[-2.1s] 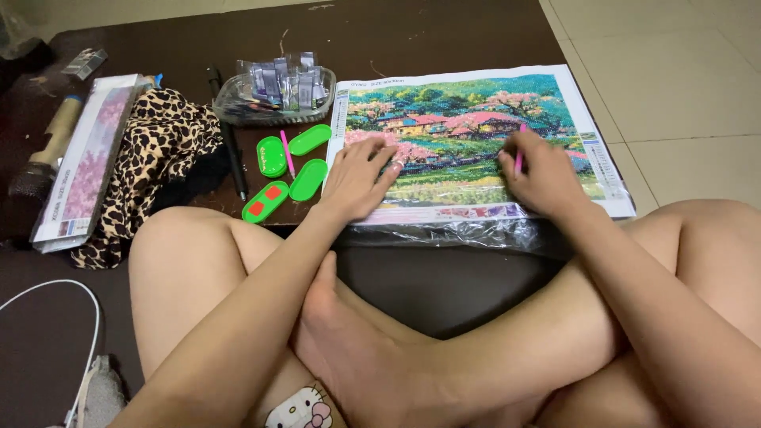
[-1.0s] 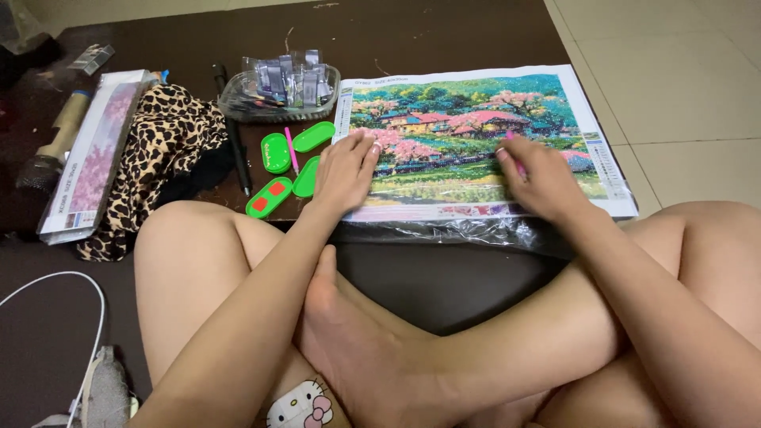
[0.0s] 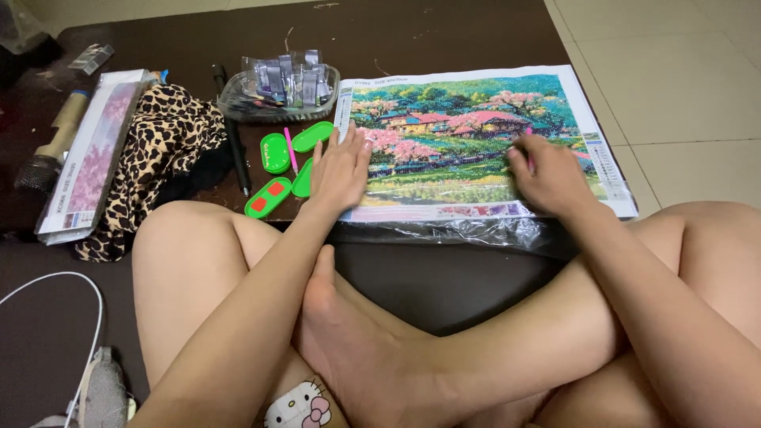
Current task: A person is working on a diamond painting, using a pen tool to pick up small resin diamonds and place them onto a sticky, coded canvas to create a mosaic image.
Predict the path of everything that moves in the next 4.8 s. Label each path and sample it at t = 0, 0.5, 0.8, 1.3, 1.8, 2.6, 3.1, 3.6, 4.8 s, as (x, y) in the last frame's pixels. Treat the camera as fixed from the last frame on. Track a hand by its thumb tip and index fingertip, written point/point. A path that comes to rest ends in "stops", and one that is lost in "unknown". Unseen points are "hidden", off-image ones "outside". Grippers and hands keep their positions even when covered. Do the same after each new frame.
pink diamond painting pen: (529, 145) (529, 140) (532, 142) (494, 95) (474, 97) (469, 103) (486, 89) (504, 92) (521, 90)
left hand: (369, 143)/(360, 134) (382, 145)/(375, 125) (402, 148)/(399, 129) (448, 107)/(427, 89) (441, 112)/(426, 97) (450, 103)/(443, 84) (451, 107)/(448, 91) (454, 102)/(447, 88) (489, 103)/(489, 84)
right hand: (511, 154)/(513, 147) (509, 154)/(515, 138) (511, 155)/(519, 138) (469, 121)/(484, 94) (455, 116)/(464, 100) (453, 117)/(458, 105) (468, 108)/(474, 89) (474, 102)/(495, 90) (503, 97)/(507, 89)

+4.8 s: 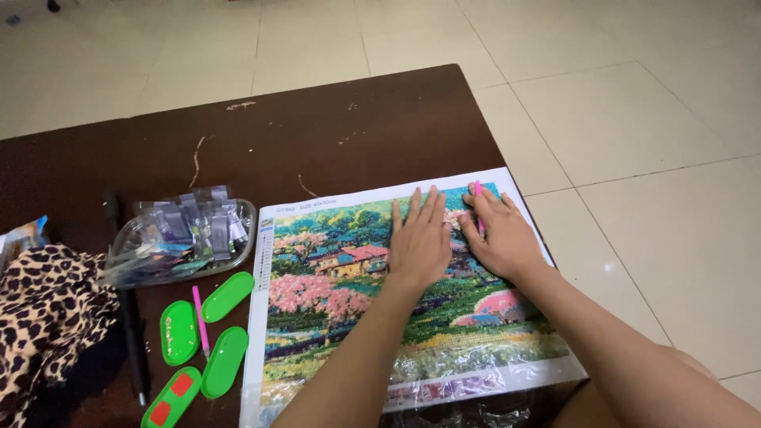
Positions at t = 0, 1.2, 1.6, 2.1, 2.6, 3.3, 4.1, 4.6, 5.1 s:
pink diamond painting pen: (479, 206) (482, 202) (486, 199) (546, 198) (507, 331) (524, 331) (361, 340) (354, 343) (334, 300)
green oval plastic tray: (224, 361) (224, 361) (224, 361) (224, 361) (218, 343) (244, 354) (312, 368) stops
left hand: (445, 223)/(443, 195) (391, 216)/(375, 193) (363, 226)/(343, 203) (235, 365)/(217, 347) (238, 346)/(209, 324) (264, 349)/(243, 323) (323, 377)/(319, 335) (321, 377)/(317, 336) (322, 383)/(317, 340)
right hand: (460, 218)/(464, 200) (460, 217)/(472, 191) (463, 214)/(474, 190) (514, 220)/(541, 177) (492, 368)/(482, 319) (520, 354)/(496, 348) (333, 343)/(339, 341) (328, 345)/(333, 341) (314, 301)/(316, 302)

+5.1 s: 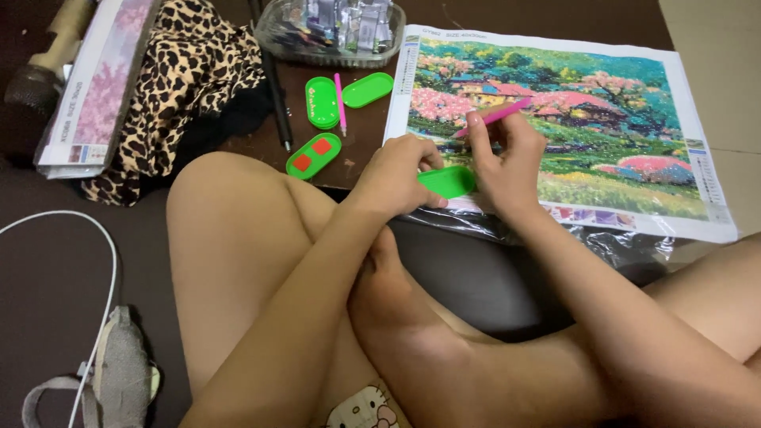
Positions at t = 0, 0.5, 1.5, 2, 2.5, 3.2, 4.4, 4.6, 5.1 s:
pink diamond painting pen: (493, 117) (476, 117) (478, 121) (469, 125) (470, 126) (489, 122) (552, 157) (532, 164) (511, 170)
right hand: (475, 113)/(473, 118) (456, 117)/(454, 124) (464, 116)/(454, 122) (451, 124)/(448, 131) (452, 125)/(447, 131) (470, 118)/(462, 122) (526, 146)/(513, 152) (506, 159)/(500, 165) (486, 164)/(484, 174)

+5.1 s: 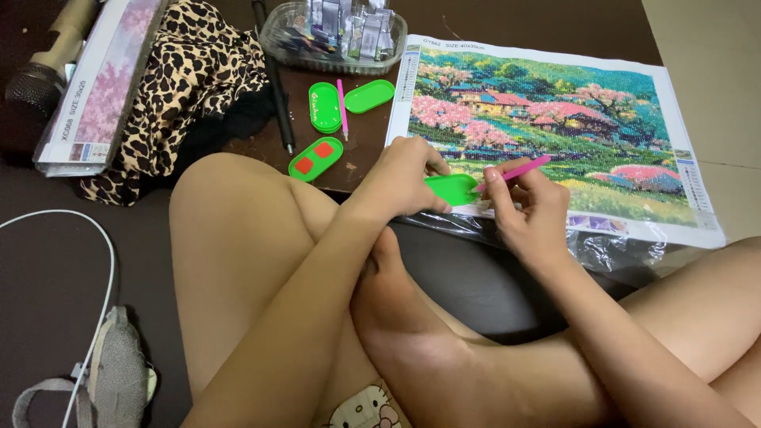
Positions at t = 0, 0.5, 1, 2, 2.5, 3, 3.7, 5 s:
pink diamond painting pen: (514, 174) (517, 170) (477, 116) (466, 120) (526, 142) (516, 174) (499, 129) (465, 125)
right hand: (490, 168)/(487, 177) (493, 163)/(488, 171) (457, 112)/(451, 121) (447, 120)/(443, 131) (498, 139)/(491, 148) (489, 174)/(486, 182) (477, 124)/(468, 134) (446, 121)/(440, 131)

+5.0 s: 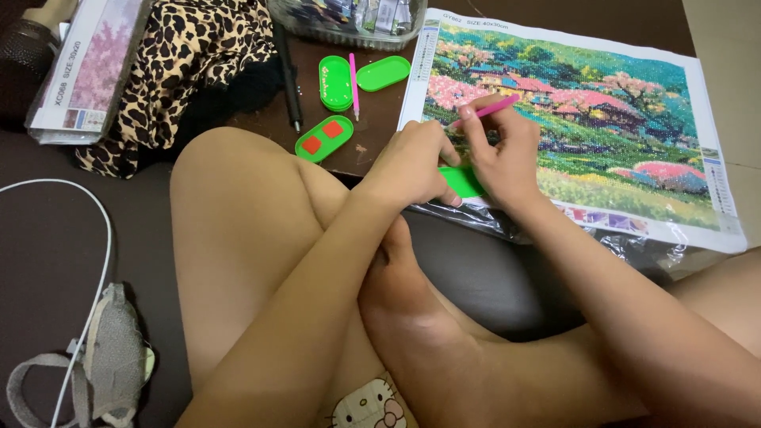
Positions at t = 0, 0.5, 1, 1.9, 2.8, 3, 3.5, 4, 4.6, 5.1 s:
pink diamond painting pen: (484, 112) (483, 114) (484, 132) (678, 169) (622, 231) (622, 234) (661, 223) (620, 225) (604, 194) (627, 168)
green oval plastic tray: (459, 182) (460, 182) (464, 182) (472, 184) (625, 176) (530, 176) (529, 158) stops
small clear bag of dark diamonds: hidden hidden hidden hidden hidden hidden hidden hidden (369, 28) (609, 125)
left hand: (450, 200)/(455, 163) (450, 200)/(455, 165) (454, 200)/(457, 165) (452, 204)/(455, 169) (614, 201)/(570, 169) (518, 195)/(504, 162) (442, 105)/(436, 65) (358, 56)/(358, 25) (368, 37)/(366, 35) (598, 106)/(606, 93)
right hand: (464, 106)/(457, 116) (463, 111)/(458, 120) (465, 123)/(457, 128) (662, 159)/(636, 160) (611, 214)/(595, 221) (610, 212)/(589, 219) (650, 196)/(629, 195) (610, 204)/(605, 198) (601, 169)/(593, 171) (616, 132)/(587, 157)

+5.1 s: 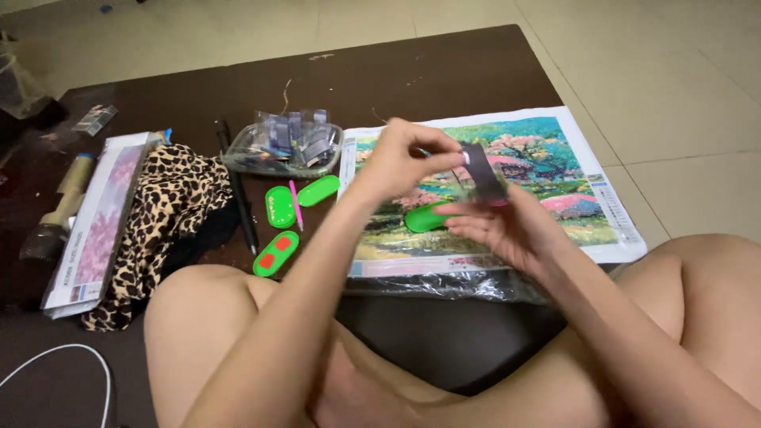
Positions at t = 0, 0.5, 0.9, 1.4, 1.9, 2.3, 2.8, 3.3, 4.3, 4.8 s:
pink diamond painting pen: (523, 196) (537, 170) (506, 164) (504, 175) (500, 183) (501, 185) (529, 170) (511, 203) (574, 201) (574, 209)
small clear bag of dark diamonds: (480, 172) (455, 171) (449, 189) (452, 180) (450, 180) (452, 181) (478, 159) (431, 177) (297, 125) hidden
left hand: (461, 162)/(463, 152) (446, 174)/(450, 160) (425, 188)/(423, 184) (432, 200)/(430, 196) (431, 201)/(428, 198) (432, 202)/(428, 199) (423, 185)/(424, 177) (429, 181)/(440, 153) (310, 154)/(310, 134) (429, 232)/(417, 207)
right hand: (492, 175)/(478, 200) (490, 180)/(493, 180) (460, 185)/(488, 165) (459, 190)/(488, 177) (458, 193)/(486, 184) (454, 194)/(486, 185) (473, 173)/(515, 174) (460, 188)/(466, 188) (534, 195)/(537, 206) (559, 205)/(533, 208)

